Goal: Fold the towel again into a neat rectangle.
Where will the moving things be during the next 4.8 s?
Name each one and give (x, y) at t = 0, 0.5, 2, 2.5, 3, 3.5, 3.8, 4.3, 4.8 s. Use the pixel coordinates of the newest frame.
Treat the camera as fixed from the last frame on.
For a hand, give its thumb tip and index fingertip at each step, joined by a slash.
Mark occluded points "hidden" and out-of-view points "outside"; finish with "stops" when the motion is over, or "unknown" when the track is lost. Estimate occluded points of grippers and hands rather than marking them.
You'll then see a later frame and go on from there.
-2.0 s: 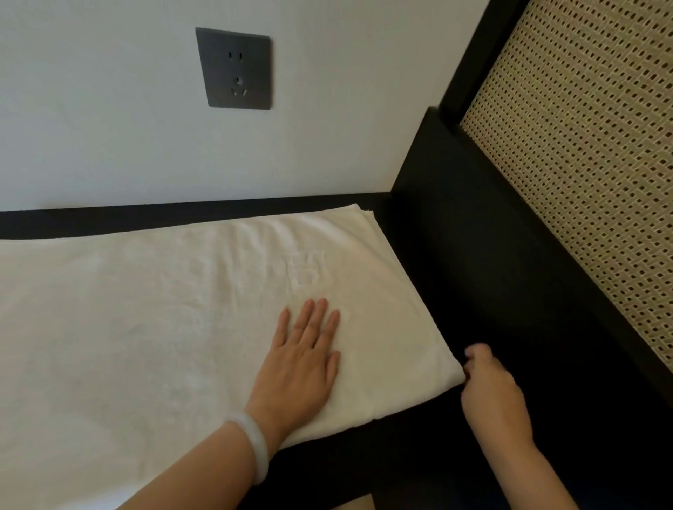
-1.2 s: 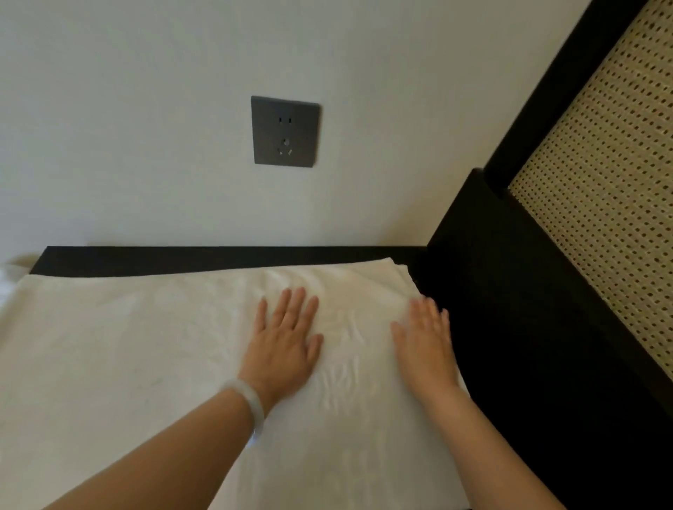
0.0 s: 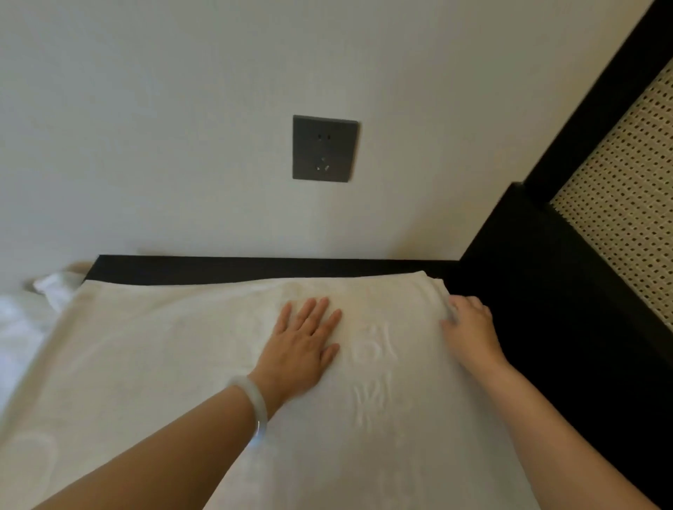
white embossed towel: (263, 389) (265, 381) (246, 392) (224, 409) (181, 426) (188, 421) (192, 421) (183, 428) (177, 429)
left hand: (339, 342)/(337, 306) (181, 294)/(184, 281) (341, 426)/(341, 386) (307, 382)/(313, 359) (276, 422)/(254, 420) (300, 444)/(264, 417) (284, 451)/(269, 464) (259, 475)/(227, 455) (243, 468)/(225, 462)
right hand: (443, 320)/(449, 298) (343, 294)/(333, 284) (468, 404)/(492, 406) (412, 385)/(406, 377) (286, 341)/(301, 330) (268, 331)/(298, 297) (277, 333)/(298, 297) (232, 334)/(265, 288) (269, 296)/(291, 273)

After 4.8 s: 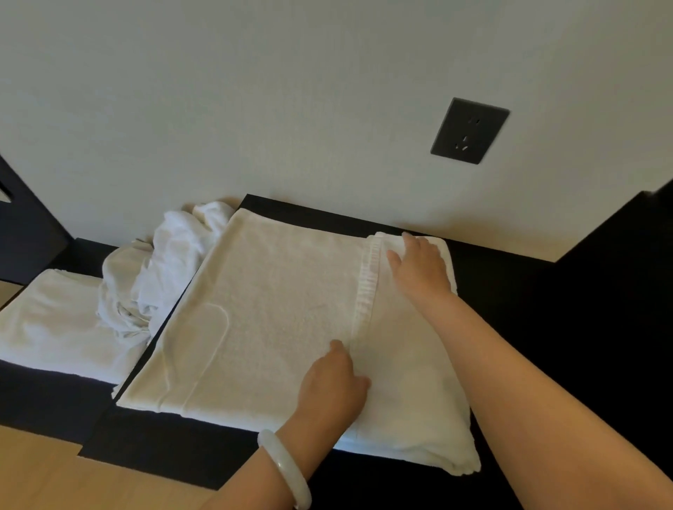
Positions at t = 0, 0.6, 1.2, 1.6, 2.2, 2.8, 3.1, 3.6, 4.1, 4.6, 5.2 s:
left hand: (362, 370)/(349, 362) (387, 309)/(363, 291) (379, 268)/(379, 248) (373, 264)/(373, 238) (416, 299)/(403, 271) (421, 367)/(413, 323) (418, 366)/(413, 321) (417, 387)/(415, 337) (415, 385)/(414, 337) (404, 382)/(402, 333) (400, 297)/(392, 266)
right hand: (392, 249)/(408, 236) (417, 292)/(436, 263) (414, 270)/(429, 250) (406, 262)/(424, 242) (411, 294)/(429, 268) (420, 353)/(427, 319) (429, 425)/(441, 375) (447, 452)/(457, 398) (472, 453)/(480, 388) (417, 380)/(438, 345) (409, 333)/(431, 304)

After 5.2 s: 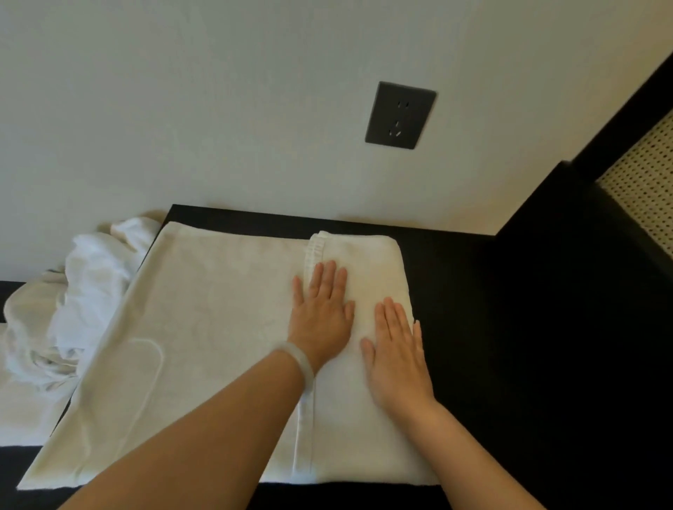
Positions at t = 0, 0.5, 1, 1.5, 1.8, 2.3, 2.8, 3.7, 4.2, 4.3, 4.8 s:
white embossed towel: (263, 342) (262, 339) (259, 340) (263, 341) (264, 345) (265, 344) (272, 345) (333, 350) (346, 352) (341, 347) (323, 356)
left hand: (353, 296)/(342, 264) (348, 294)/(340, 258) (348, 293)/(338, 259) (346, 295)/(338, 261) (347, 295)/(337, 265) (341, 357)/(340, 316) (154, 327)/(121, 298) (351, 314)/(338, 283) (342, 316)/(345, 282) (338, 329)/(337, 288) (278, 325)/(268, 302)
right hand: (366, 332)/(385, 298) (361, 261)/(378, 236) (376, 240)/(395, 223) (365, 270)/(388, 245) (381, 299)/(394, 270) (371, 347)/(382, 306) (294, 346)/(314, 296) (382, 300)/(375, 294) (374, 341)/(398, 302) (371, 335)/(384, 288) (350, 289)/(329, 267)

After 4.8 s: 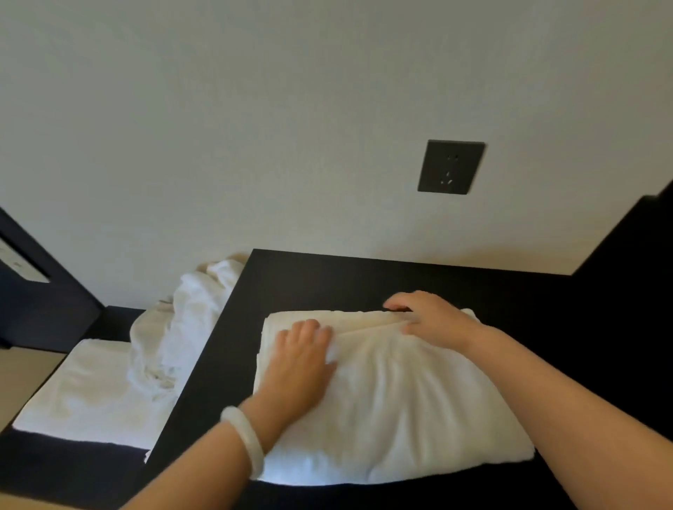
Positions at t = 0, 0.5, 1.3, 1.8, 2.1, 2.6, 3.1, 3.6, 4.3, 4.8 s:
white embossed towel: (379, 394) (380, 393) (372, 376) (366, 371) (361, 371) (365, 371) (367, 372) (374, 372) (388, 371) (381, 370)
left hand: (336, 360)/(328, 339) (288, 359)/(286, 364) (271, 303)/(273, 314) (479, 369)/(485, 340) (478, 373)/(483, 335) (478, 370)/(478, 331) (478, 373)/(482, 335) (403, 350)/(406, 319) (273, 374)/(261, 365) (270, 412)/(270, 407)
right hand: (406, 329)/(385, 307) (465, 325)/(462, 328) (458, 302)/(479, 312) (490, 318)/(482, 335) (499, 378)/(500, 402) (494, 398)/(492, 420) (493, 412)/(490, 426) (457, 352)/(470, 325) (276, 333)/(272, 301) (281, 334)/(276, 305)

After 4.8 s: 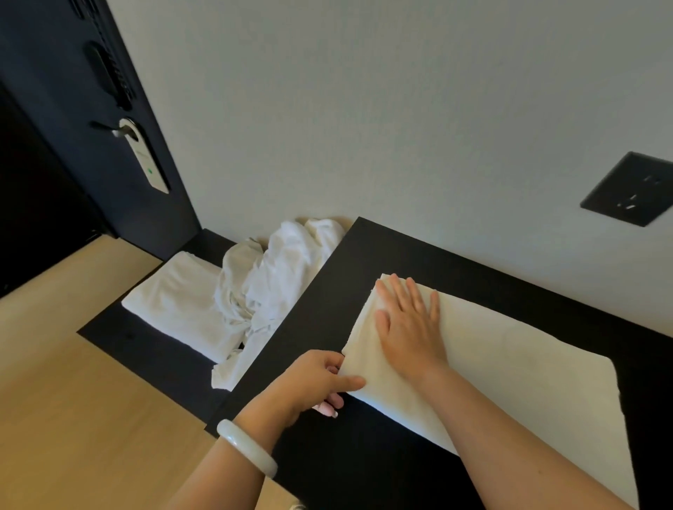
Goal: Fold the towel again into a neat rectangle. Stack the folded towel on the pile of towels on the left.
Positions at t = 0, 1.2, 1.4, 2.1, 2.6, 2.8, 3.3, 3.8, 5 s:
white embossed towel: (489, 384) (488, 385) (480, 379) (484, 385) (492, 388) (490, 389) (483, 389) (481, 390) (106, 331)
left hand: (364, 381)/(360, 375) (426, 324)/(424, 290) (481, 324)/(486, 296) (452, 325)/(448, 299) (442, 388)/(449, 352) (368, 332)/(365, 303) (388, 322)/(384, 290) (386, 321)/(369, 326) (51, 287)/(62, 284)
right hand: (386, 310)/(381, 279) (564, 359)/(579, 345) (482, 325)/(488, 300) (533, 352)/(542, 328) (527, 416)/(535, 372) (588, 435)/(620, 407) (588, 396)/(624, 376) (605, 407)/(593, 418) (207, 297)/(234, 297)

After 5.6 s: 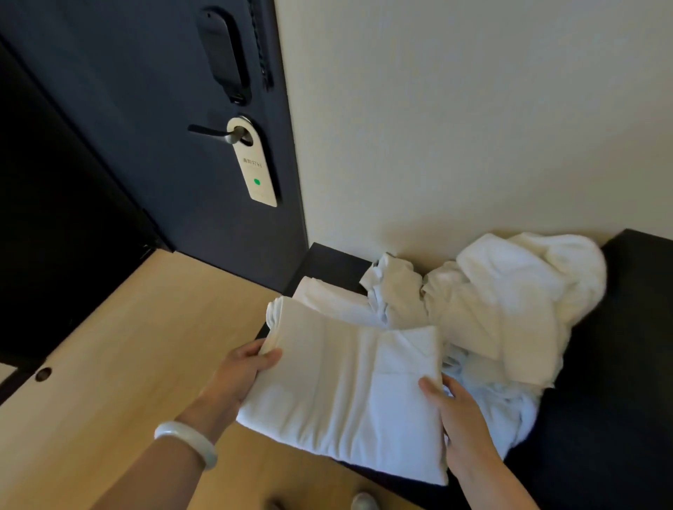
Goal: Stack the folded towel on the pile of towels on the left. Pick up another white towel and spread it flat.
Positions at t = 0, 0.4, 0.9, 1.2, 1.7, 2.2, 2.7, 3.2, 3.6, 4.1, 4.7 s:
white embossed towel: (352, 387) (347, 336) (344, 339) (323, 336) (322, 333) (319, 332) (320, 331) (326, 330) stops
crumpled white towel: (526, 294) (526, 294) (526, 294) (526, 294) (526, 294) (526, 294) (526, 294) (509, 301) (490, 302) outside outside
left hand: (285, 353)/(284, 343) (296, 303)/(299, 304) (292, 325)/(286, 318) (274, 316)/(268, 312) (269, 308)/(263, 308) (324, 342)/(328, 311) (325, 356)/(336, 323) (482, 324)/(457, 279) (472, 316)/(449, 306) outside outside
right hand: (420, 380)/(426, 372) (415, 338)/(426, 337) (411, 348)/(426, 351) (386, 351)/(402, 350) (388, 345)/(401, 344) (366, 348)/(395, 323) (409, 367)/(433, 351) (537, 295)/(589, 272) (533, 288)/(550, 290) outside outside

